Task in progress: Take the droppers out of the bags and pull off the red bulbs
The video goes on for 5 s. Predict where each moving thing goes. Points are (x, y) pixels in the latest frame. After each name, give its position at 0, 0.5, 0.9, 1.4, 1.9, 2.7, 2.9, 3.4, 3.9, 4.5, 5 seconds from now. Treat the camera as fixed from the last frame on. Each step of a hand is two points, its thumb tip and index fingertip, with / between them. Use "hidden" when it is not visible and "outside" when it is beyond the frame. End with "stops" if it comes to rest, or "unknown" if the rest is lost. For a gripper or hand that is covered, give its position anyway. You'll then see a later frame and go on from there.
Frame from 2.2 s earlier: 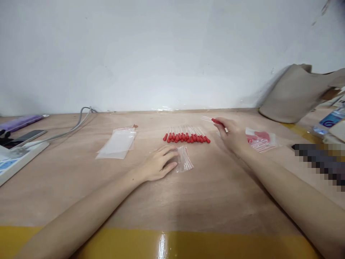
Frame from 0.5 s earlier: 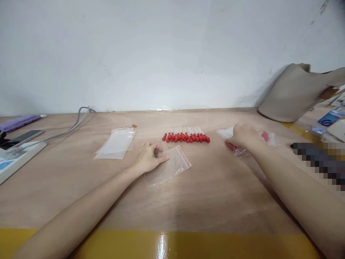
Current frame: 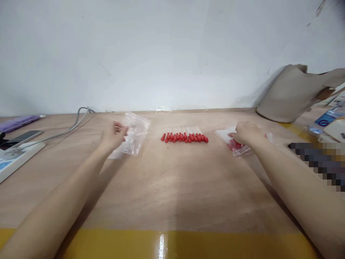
clear zip bag: (132, 135) (117, 142) stops
clear zip bag: (249, 140) (243, 134) (183, 165) (177, 164) (174, 164) (171, 165) (171, 165) (170, 164) (170, 159) (173, 160) (174, 159)
left hand: (129, 129)/(124, 130) (120, 132)/(109, 127) (158, 141)/(158, 136) (174, 166)/(181, 159) (173, 168)/(180, 156) (184, 159)/(188, 161) (183, 159)/(188, 161) (185, 161)/(183, 162) (176, 149)/(181, 151) (177, 170)/(179, 151) (180, 168)/(181, 150)
right hand: (227, 133)/(236, 133) (232, 125)/(235, 126) (186, 158)/(188, 160) (191, 151)/(196, 155) (188, 157)/(192, 161) (192, 166)/(191, 165) (194, 166)/(192, 169) (192, 162)/(192, 168) (192, 163)/(191, 164) (185, 161)/(183, 158) (183, 162)/(183, 153)

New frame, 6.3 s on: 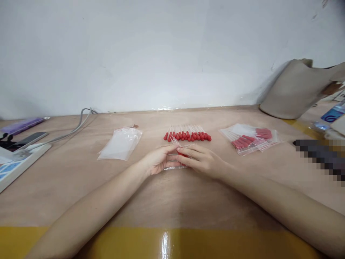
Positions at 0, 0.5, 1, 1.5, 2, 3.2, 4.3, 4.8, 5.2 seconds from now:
bunch of three red-bulb droppers: (178, 145) (157, 130) (162, 133) (162, 133) (164, 132) (164, 132) (164, 132) (164, 132) hidden
pair of red-bulb droppers: (181, 162) (181, 161) (181, 161) (181, 161) (180, 161) (182, 162) (179, 150) (155, 134) (161, 132)
left hand: (181, 144)/(184, 147) (167, 129)/(161, 135) (169, 126)/(165, 130) (164, 132)/(159, 134) (180, 166)/(186, 153) (180, 168)/(185, 153) (181, 151)/(184, 152) (162, 134)/(159, 134) (169, 130)/(166, 128)
right hand: (186, 163)/(176, 160) (197, 153)/(192, 150) (195, 153)/(192, 154) (201, 148)/(200, 147) (193, 161)/(188, 156) (191, 166)/(192, 162) (188, 170)/(178, 167) (191, 169)/(190, 168) (191, 169)/(189, 168)

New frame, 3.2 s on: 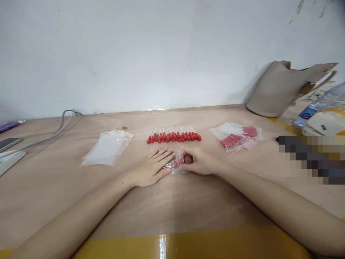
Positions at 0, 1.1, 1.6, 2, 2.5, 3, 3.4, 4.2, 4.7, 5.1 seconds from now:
clear zip bag: (168, 161) (166, 164) (165, 162) (165, 162) (165, 163) (164, 162) (164, 163) (168, 164) (110, 144) (106, 148)
clear zip bag: (229, 137) (229, 137) (229, 137) (229, 137) (229, 137) (229, 137) (229, 137) (226, 135) (212, 116) (160, 162)
pair of red-bulb droppers: (172, 164) (168, 152) (144, 136) (151, 134) (149, 134) stops
left hand: (171, 170)/(176, 154) (171, 153)/(174, 154) (151, 136)/(149, 136) (160, 131)/(157, 129) (156, 133)/(151, 132) (155, 132)/(149, 132) (161, 139)/(162, 138) (163, 158)/(158, 157) (103, 144)/(96, 144) (107, 143)/(100, 140)
right hand: (181, 168)/(182, 164) (176, 173)/(166, 170) (182, 171)/(180, 170) (181, 171)/(179, 169) (181, 171)/(179, 169) (181, 171)/(179, 170) (182, 172)/(175, 163) (218, 138)/(223, 136) (211, 126)/(209, 129) (164, 173)/(168, 173)

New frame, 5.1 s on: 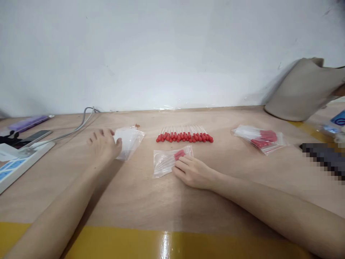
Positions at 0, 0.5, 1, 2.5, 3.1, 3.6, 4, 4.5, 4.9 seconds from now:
bunch of three red-bulb droppers: hidden hidden hidden hidden (177, 156) (175, 158) (175, 159) (178, 159) (192, 146)
left hand: (122, 139)/(116, 136) (192, 167)/(194, 151) (185, 157)/(191, 155) (178, 154)/(185, 154) (179, 170)/(179, 148) (180, 171)/(180, 149) (180, 171)/(180, 149) (180, 172)/(180, 149) (177, 173)/(179, 152)
right hand: (175, 172)/(179, 172) (191, 154)/(197, 161) (192, 162)/(191, 162) (191, 157)/(187, 157) (182, 160)/(183, 155) (181, 158)/(185, 159) (180, 157)/(184, 161) (183, 163)/(181, 162) (200, 142)/(198, 141)

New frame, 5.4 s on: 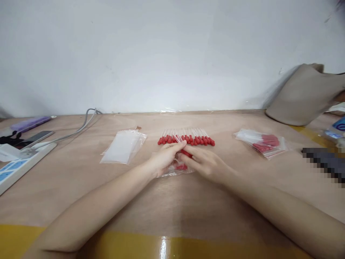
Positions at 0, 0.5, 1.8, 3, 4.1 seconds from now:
bunch of three red-bulb droppers: (181, 146) (152, 133) (158, 136) stops
pair of red-bulb droppers: (175, 169) (175, 169) (175, 169) (173, 165) (173, 153)
left hand: (188, 142)/(187, 152) (162, 135)/(155, 138) (161, 135)/(159, 134) (174, 167)/(180, 155) (175, 148)/(177, 153)
right hand: (189, 159)/(179, 152) (190, 161)/(186, 157) (193, 158)/(189, 157) (185, 164)/(181, 164) (188, 170)/(177, 166)

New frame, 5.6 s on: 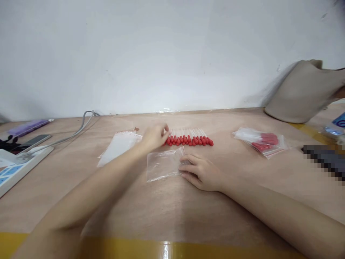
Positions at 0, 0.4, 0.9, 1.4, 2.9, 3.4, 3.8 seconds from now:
clear zip bag: (167, 165) (166, 165) (168, 167) (123, 144) (117, 151) stops
clear zip bag: (259, 137) (259, 137) (259, 139) (257, 136) (171, 173) stops
left hand: (171, 136)/(168, 135) (173, 175)/(176, 157) (167, 161)/(163, 158) (119, 139)/(112, 136) (180, 154)/(187, 155) (182, 154)/(188, 157) (183, 156)/(186, 159)
right hand: (185, 175)/(179, 172) (186, 180)/(179, 175) (239, 140)/(239, 137) (250, 131)/(246, 130) (190, 160)/(187, 159) (192, 158)/(190, 161) (190, 157)/(189, 161)

